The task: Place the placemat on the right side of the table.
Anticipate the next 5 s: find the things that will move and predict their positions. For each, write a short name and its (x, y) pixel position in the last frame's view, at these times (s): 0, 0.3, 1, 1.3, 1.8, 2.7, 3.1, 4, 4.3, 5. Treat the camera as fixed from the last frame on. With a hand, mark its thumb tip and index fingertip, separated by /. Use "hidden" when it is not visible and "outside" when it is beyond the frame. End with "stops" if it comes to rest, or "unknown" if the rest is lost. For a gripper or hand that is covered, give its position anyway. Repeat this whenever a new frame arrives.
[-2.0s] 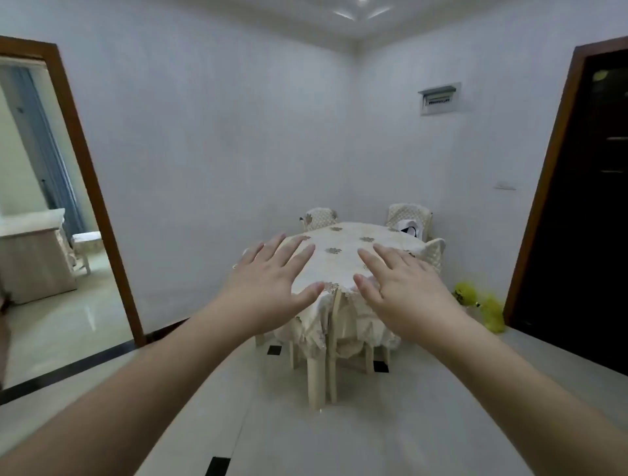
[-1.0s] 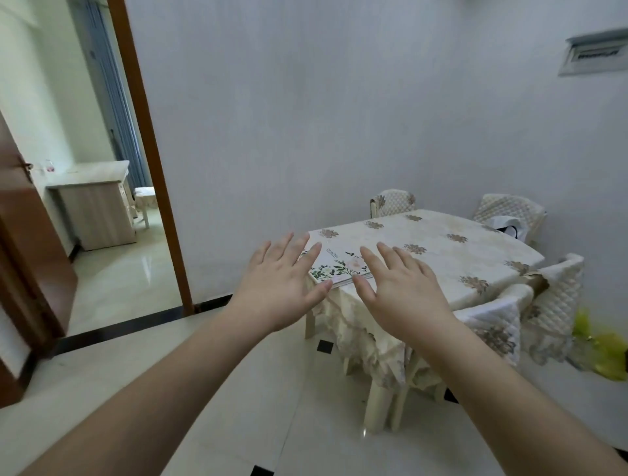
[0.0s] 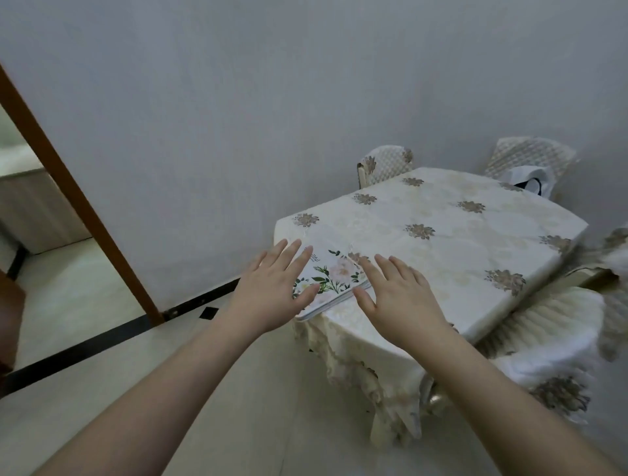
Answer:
white floral "Beautiful" placemat: (326, 279) (326, 279) (326, 279) (326, 279) (326, 279) (308, 276) (308, 276) (328, 272) (357, 285) (495, 413)
left hand: (317, 282)/(310, 241) (300, 261)/(298, 233) (288, 255)/(295, 242) (300, 268)/(304, 247) (303, 273)/(309, 248) (303, 268)/(305, 241) (301, 265)/(304, 239) (308, 243)/(317, 229) (337, 246)/(346, 236) (450, 321)/(468, 306)
right hand: (357, 282)/(363, 251) (331, 262)/(338, 241) (304, 261)/(318, 252) (320, 273)/(337, 261) (337, 285)/(359, 261) (337, 284)/(358, 254) (343, 268)/(359, 278) (350, 285)/(375, 282) (379, 310)/(404, 305) outside

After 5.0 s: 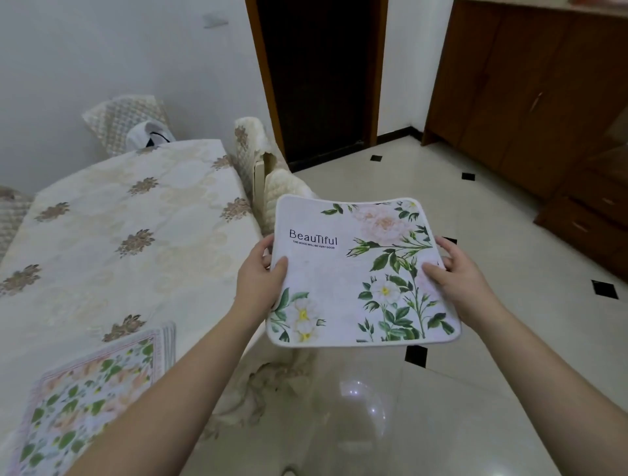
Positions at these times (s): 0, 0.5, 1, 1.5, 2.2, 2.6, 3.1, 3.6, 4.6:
white floral "Beautiful" placemat: (356, 268) (353, 222) (342, 187) (355, 161) (302, 162) (240, 190) (216, 247) (216, 257) (216, 260)
left hand: (283, 257)/(277, 235) (291, 214)/(283, 197) (288, 181)/(281, 166) (310, 160)/(301, 151) (261, 178)/(247, 173) (205, 218)/(189, 217) (198, 285)/(180, 291) (213, 292)/(200, 302) (214, 297)/(200, 307)
right hand: (424, 266)/(432, 240) (411, 224)/(417, 200) (393, 183)/(398, 164) (395, 152)/(395, 137) (328, 140)/(321, 129) (259, 161)/(249, 151) (217, 212)/(205, 210) (206, 223)/(200, 226) (208, 226)/(198, 230)

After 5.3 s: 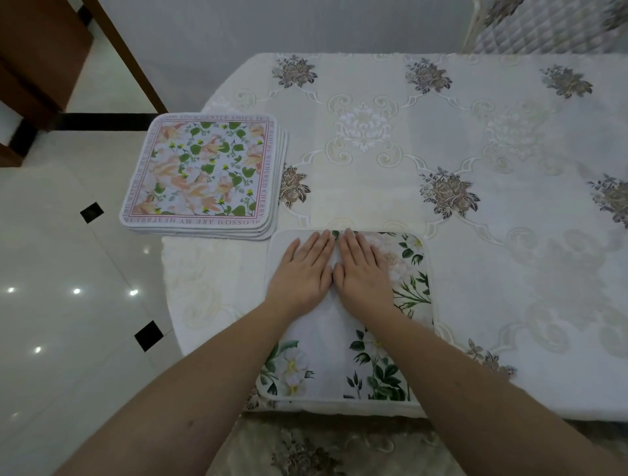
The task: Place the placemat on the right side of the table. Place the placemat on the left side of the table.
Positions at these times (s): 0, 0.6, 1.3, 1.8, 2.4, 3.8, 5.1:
left hand: (328, 266)/(329, 239) (330, 265)/(327, 235) (293, 280)/(287, 247) (323, 297)/(315, 264) (331, 334)/(329, 297) (326, 379)/(313, 336) outside
right hand: (340, 263)/(345, 237) (342, 262)/(356, 231) (389, 275)/(408, 245) (372, 298)/(381, 268) (352, 328)/(362, 294) (348, 390)/(398, 338) outside

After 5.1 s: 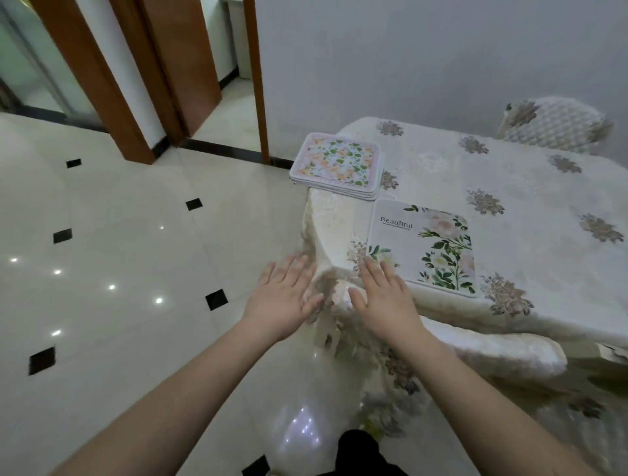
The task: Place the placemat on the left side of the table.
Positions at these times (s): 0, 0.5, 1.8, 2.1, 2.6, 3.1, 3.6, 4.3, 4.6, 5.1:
left hand: (320, 294)/(314, 256) (235, 289)/(222, 269) (152, 197)/(144, 187) (135, 175)/(129, 164) (184, 135)/(183, 124) (245, 112)/(249, 104) (256, 97)/(264, 91) (295, 117)/(306, 119) (320, 128)/(331, 132) (337, 148)/(348, 155)
right hand: (353, 285)/(362, 258) (270, 287)/(284, 258) (167, 186)/(175, 170) (152, 173)/(158, 153) (200, 134)/(211, 129) (263, 130)/(273, 133) (274, 116)/(284, 123) (303, 131)/(315, 141) (326, 137)/(341, 148) (337, 148)/(353, 164)

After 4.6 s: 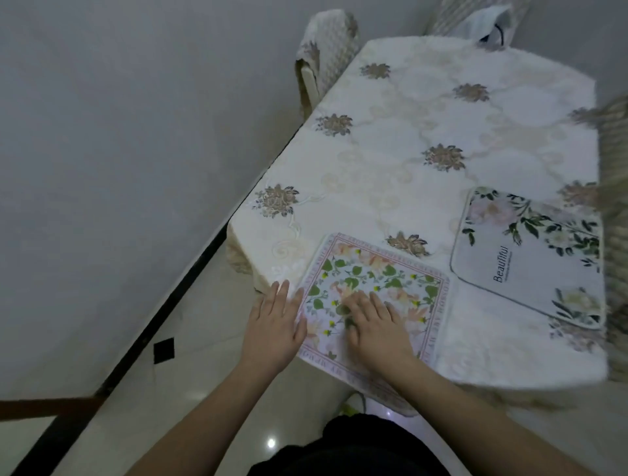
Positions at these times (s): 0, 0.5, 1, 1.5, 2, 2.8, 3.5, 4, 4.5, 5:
pink-bordered placemat with peach flowers and green leaves: (366, 316) (366, 316) (366, 316) (366, 316) (366, 316) (367, 314) (335, 293) (224, 280) (62, 294) (73, 257)
left hand: (302, 321)/(297, 299) (336, 300)/(338, 282) (330, 298)/(338, 279) (333, 296)/(342, 271) (329, 298)/(330, 268) (318, 287)/(322, 274) (272, 273)/(267, 241) (157, 272)/(147, 244) outside (2, 260)/outside
right hand: (351, 321)/(351, 294) (382, 307)/(388, 285) (366, 317)/(393, 293) (380, 328)/(425, 305) (382, 329)/(422, 310) (426, 331)/(439, 317) (400, 309)/(419, 281) (286, 278)/(308, 247) (124, 278)/(134, 249) (133, 243)/(141, 213)

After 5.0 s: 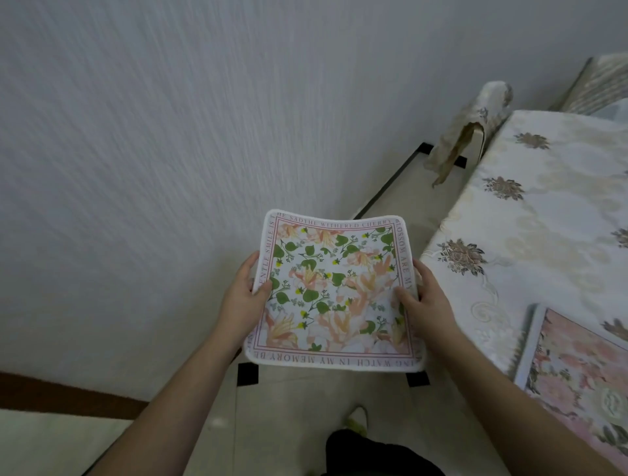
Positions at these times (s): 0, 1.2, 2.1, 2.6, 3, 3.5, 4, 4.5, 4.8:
pink-bordered placemat with peach flowers and green leaves: (336, 290) (358, 198) (441, 191) (483, 206) (491, 213) (494, 235) (502, 248) (497, 252) (495, 252)
left hand: (272, 280)/(260, 251) (318, 170)/(317, 152) (419, 151)/(429, 136) (472, 160)/(486, 149) (490, 169)/(509, 162) (513, 190)/(535, 189) (526, 203)/(549, 204) (520, 206)/(540, 209) (515, 205)/(535, 210)
right hand: (398, 287)/(406, 258) (399, 197)/(411, 180) (479, 202)/(503, 198) (516, 222)/(543, 226) (510, 220)/(536, 231) (496, 242)/(517, 261) (503, 262)/(526, 275) (491, 268)/(512, 280) (485, 263)/(504, 282)

